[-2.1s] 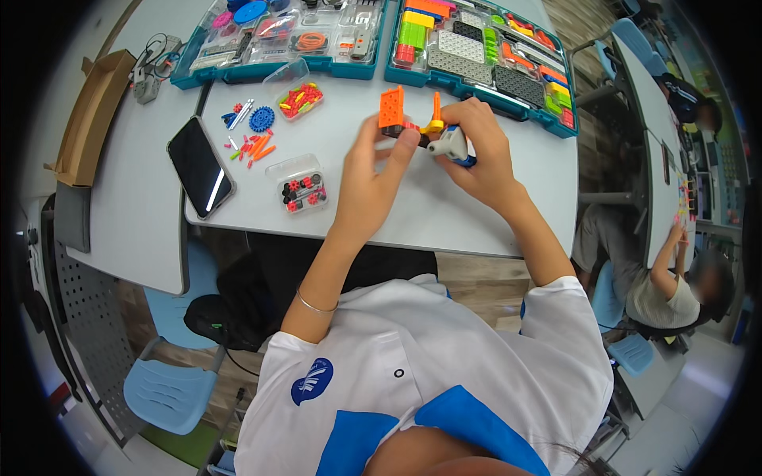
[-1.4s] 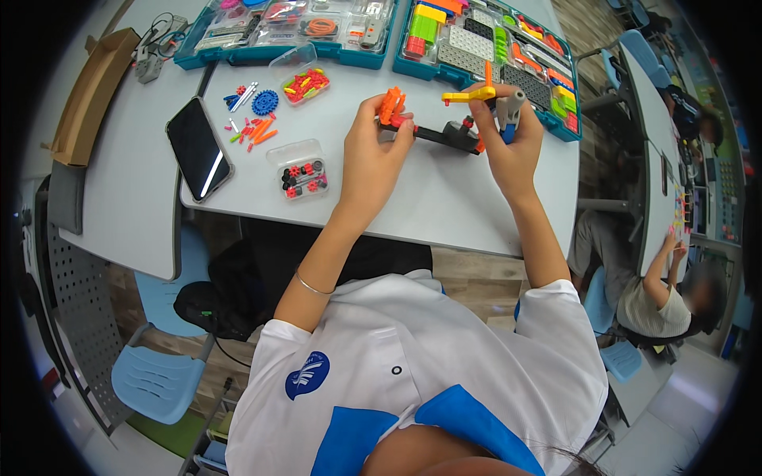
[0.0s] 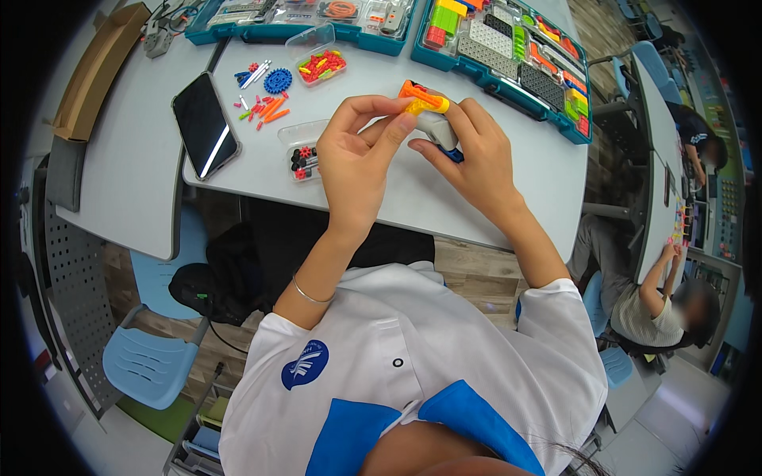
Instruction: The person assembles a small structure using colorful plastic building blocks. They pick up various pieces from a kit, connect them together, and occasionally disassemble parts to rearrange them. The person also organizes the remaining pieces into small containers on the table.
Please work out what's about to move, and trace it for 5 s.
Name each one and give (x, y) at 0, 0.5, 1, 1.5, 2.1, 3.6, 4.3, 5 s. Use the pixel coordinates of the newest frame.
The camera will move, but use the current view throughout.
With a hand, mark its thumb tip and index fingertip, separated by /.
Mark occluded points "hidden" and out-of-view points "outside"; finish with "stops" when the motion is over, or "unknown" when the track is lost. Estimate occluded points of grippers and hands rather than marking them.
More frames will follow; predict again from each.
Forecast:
grey pliers with blue handles: (442, 134) (429, 138) (358, 63) (355, 50) (364, 64) (340, 160) (382, 88) (383, 117)
yellow perforated beam: (426, 106) (194, 62) (195, 112) (206, 105) (290, 109) (211, 153) (235, 145) (235, 151)
orange connector rod: (268, 59) (156, 68) (166, 117) (179, 106) (324, 122) hidden (339, 91) (336, 126)
small red pin: hidden (403, 116) (332, 61) hidden hidden hidden hidden hidden
left hand: (408, 117)/(395, 102) (201, 84)/(194, 67) (195, 126)/(197, 105) (206, 119)/(210, 99) (292, 107)/(291, 90) (219, 136)/(222, 130) (242, 129)/(239, 128) (239, 134)/(249, 131)
right hand: (412, 147)/(432, 95) (405, 154)/(412, 120) (353, 72)/(339, 38) (356, 67)/(333, 49) (327, 98)/(328, 59) (347, 163)/(326, 150) (352, 97)/(356, 80) (354, 133)/(364, 115)

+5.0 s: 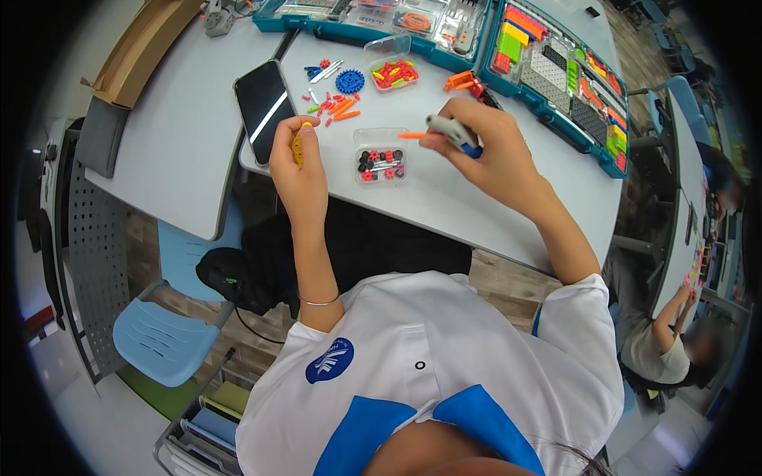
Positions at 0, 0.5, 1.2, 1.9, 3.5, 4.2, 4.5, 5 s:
grey pliers with blue handles: (456, 134) (448, 131) (590, 64) (603, 70) (595, 61) (520, 128) (537, 133) (517, 148)
black beam assembly with orange ends: (483, 96) (483, 96) (483, 96) (483, 96) (483, 96) (495, 116) (485, 118) (454, 144)
yellow perforated beam: (299, 143) (305, 137) (564, 45) (586, 62) (587, 62) hidden hidden hidden
orange connector rod: (412, 136) (384, 168) stops
grey wheel with black tire: (507, 141) (507, 141) (507, 141) (507, 141) (507, 141) (510, 146) (506, 146) (469, 189)
metal axle with red and black bushings: hidden hidden (496, 145) (496, 145) (496, 145) (505, 146) (509, 147) (487, 187)
left hand: (306, 127)/(314, 126) (302, 137)/(315, 107) (349, 141)/(357, 122) (352, 134)/(358, 120) (336, 136)/(348, 127) (397, 155)/(411, 147) (437, 158)/(443, 145) (471, 170)/(464, 136)
right hand: (427, 145)/(439, 130) (418, 140)/(425, 116) (570, 63)/(577, 50) (596, 69)/(599, 66) (597, 69)/(591, 54) (500, 137)/(510, 127) (504, 132)/(498, 124) (486, 158)/(488, 140)

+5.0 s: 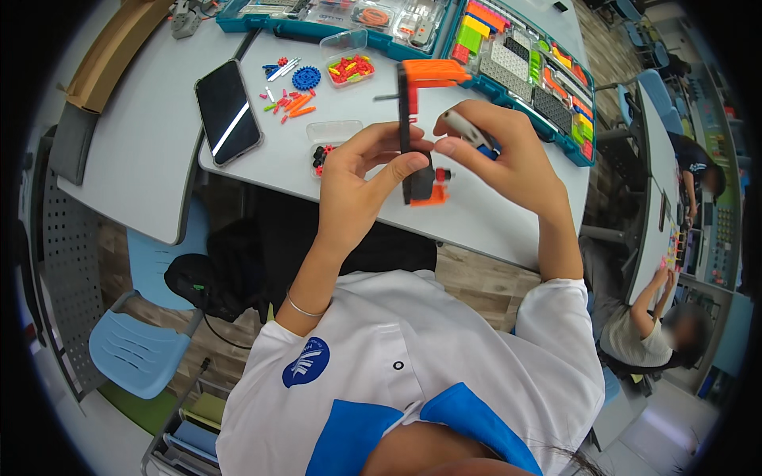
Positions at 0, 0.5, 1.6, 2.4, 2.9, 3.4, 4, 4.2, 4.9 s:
grey pliers with blue handles: (473, 134) (444, 140) (445, 142) (427, 145) (402, 81) (374, 71) (382, 73) (385, 78) (508, 161)
black beam assembly with orange ends: (407, 133) (396, 135) (394, 138) (382, 135) (220, 121) (235, 128) (275, 125) (277, 124) (467, 145)
orange connector rod: (433, 84) (446, 104) (446, 106) (430, 113) (233, 56) (251, 70) (302, 71) (305, 70) (501, 124)
clear box of red and yellow pins: (350, 70) (350, 70) (350, 70) (350, 70) (350, 70) (350, 70) (348, 71) (350, 71) (491, 125)
grey wheel with black tire: (420, 176) (387, 186) (386, 189) (369, 189) (250, 166) (260, 170) (292, 169) (293, 169) (463, 182)
metal axle with red and black bushings: (443, 175) (403, 192) (404, 196) (382, 195) (270, 163) (281, 169) (312, 171) (312, 169) (460, 195)
small red pin: (413, 120) (415, 125) (416, 125) (392, 85) (381, 67) (355, 65) hidden hidden hidden
left hand: (424, 158)/(418, 125) (399, 147)/(400, 127) (399, 146)/(402, 131) (379, 145)/(382, 136) (202, 126)/(238, 111) (217, 128)/(250, 119) (261, 121)/(286, 117) (264, 121)/(292, 117) (454, 132)/(469, 151)
right hand: (440, 145)/(443, 129) (415, 154)/(429, 141) (416, 153)/(430, 135) (399, 153)/(403, 148) (381, 89)/(405, 93) (368, 89)/(371, 59) (370, 83)/(360, 61) (376, 86)/(371, 67) (497, 148)/(502, 136)

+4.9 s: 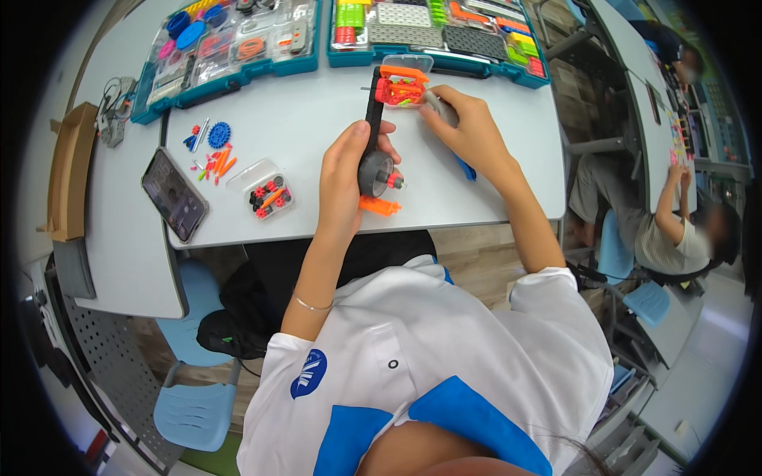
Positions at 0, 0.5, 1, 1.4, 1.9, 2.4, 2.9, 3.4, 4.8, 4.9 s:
grey pliers with blue handles: (445, 118) (465, 190) (472, 135) (456, 125) (485, 105) (304, 256) (259, 178) (315, 94) (490, 104) (500, 103)
black beam assembly with orange ends: (373, 131) (396, 135) (398, 136) (399, 141) (355, 139) (356, 127) (374, 131) (389, 196) (360, 155) (367, 150)
orange connector rod: (407, 88) (429, 94) (433, 104) (429, 112) (456, 89) (266, 237) hidden hidden hidden hidden
clear box of black and red bushings: (269, 195) (269, 195) (269, 195) (269, 195) (269, 195) (269, 195) (265, 190) (328, 112) (462, 91) (462, 90)
grey wheel with black tire: (376, 174) (399, 170) (396, 177) (400, 183) (370, 182) hidden hidden hidden (363, 200) (372, 196)
metal axle with red and black bushings: (395, 181) (414, 176) (413, 185) (414, 192) (390, 185) hidden hidden hidden (379, 207) (389, 203)
left hand: (358, 123)/(390, 131) (386, 123)/(410, 133) (391, 130)/(410, 142) (397, 135)/(404, 161) (348, 134)/(368, 156) (352, 136)/(374, 160) (375, 137)/(383, 158) (396, 189)/(391, 208) (360, 147)/(372, 175) (363, 139)/(380, 167)
right hand: (426, 110)/(429, 95) (469, 179)/(451, 145) (448, 117)/(438, 119) (434, 111)/(424, 132) (460, 95)/(456, 102) (310, 247)/(294, 230) (281, 174)/(282, 170) (339, 102)/(346, 90) (480, 103)/(486, 96) (485, 99)/(493, 94)

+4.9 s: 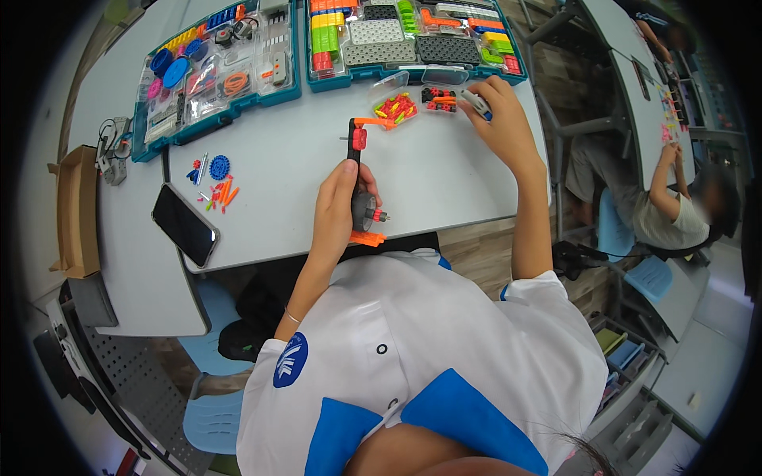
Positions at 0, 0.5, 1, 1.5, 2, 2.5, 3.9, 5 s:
grey pliers with blue handles: (477, 106) (426, 185) (409, 188) (429, 159) (421, 159) (429, 162) (464, 167) (442, 175)
black beam assembly with orange ends: (355, 169) (361, 133) (343, 132) (301, 137) (305, 150) stops
clear box of red and blue pieces: hidden hidden hidden hidden hidden hidden (332, 137) (345, 154)
grey wheel with black tire: (363, 211) (377, 176) (359, 174) (379, 149) (364, 154) (375, 153) (408, 154) (379, 172)
metal axle with red and black bushings: (380, 215) (396, 178) (379, 176) (398, 150) (386, 153) (396, 150) (433, 153) (407, 166)
left hand: (350, 160)/(369, 182) (353, 122)/(376, 149) (334, 120)/(359, 141) (289, 127)/(322, 145) (305, 136)/(290, 132) (248, 148)/(236, 135) (329, 146)/(331, 115) (399, 198)/(391, 142)
right hand: (463, 105)/(471, 98) (395, 184)/(398, 170) (376, 187)/(378, 166) (392, 157)/(391, 147) (380, 163)/(380, 149) (389, 159)/(391, 144) (429, 158)/(433, 146) (402, 177)/(401, 160)

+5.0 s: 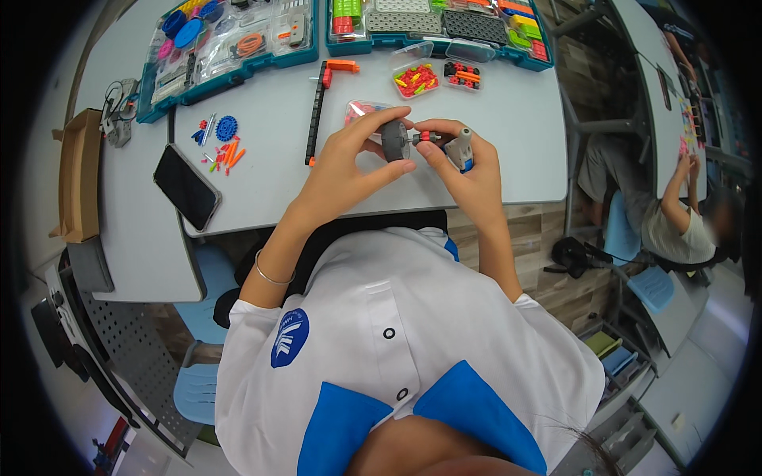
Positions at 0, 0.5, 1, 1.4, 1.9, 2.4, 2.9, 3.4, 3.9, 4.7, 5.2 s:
grey pliers with blue handles: (461, 150) (511, 112) (482, 67) (495, 68) (503, 68) (507, 70) (497, 72) (525, 69) (549, 82) (485, 66) (486, 72)
grey wheel with black tire: (395, 140) (326, 149) (376, 187) (375, 164) stops
metal axle with red and black bushings: (425, 137) (484, 102) (463, 70) (475, 67) (477, 64) (470, 66) (473, 66) (502, 62) (532, 60) hidden hidden
small grey spacer: (413, 137) (326, 150) (326, 150) (326, 150) (326, 150) hidden hidden hidden hidden hidden hidden
left hand: (414, 169)/(410, 111) (342, 155)/(339, 122) (388, 189)/(378, 159) (390, 177)/(377, 142) (410, 158)/(400, 114) (469, 77)/(470, 61) (466, 72)/(470, 61) (470, 69)/(468, 57) (458, 72)/(454, 60) (431, 69)/(437, 56) (443, 75)/(448, 63)
right hand: (419, 147)/(419, 130) (474, 104)/(475, 99) (460, 72)/(466, 60) (467, 72)/(473, 62) (477, 65)/(484, 57) (477, 66)/(480, 63) (480, 67)/(484, 61) (507, 59)/(508, 60) (536, 59)/(533, 60) (472, 70)/(478, 70) (478, 79)/(482, 62)

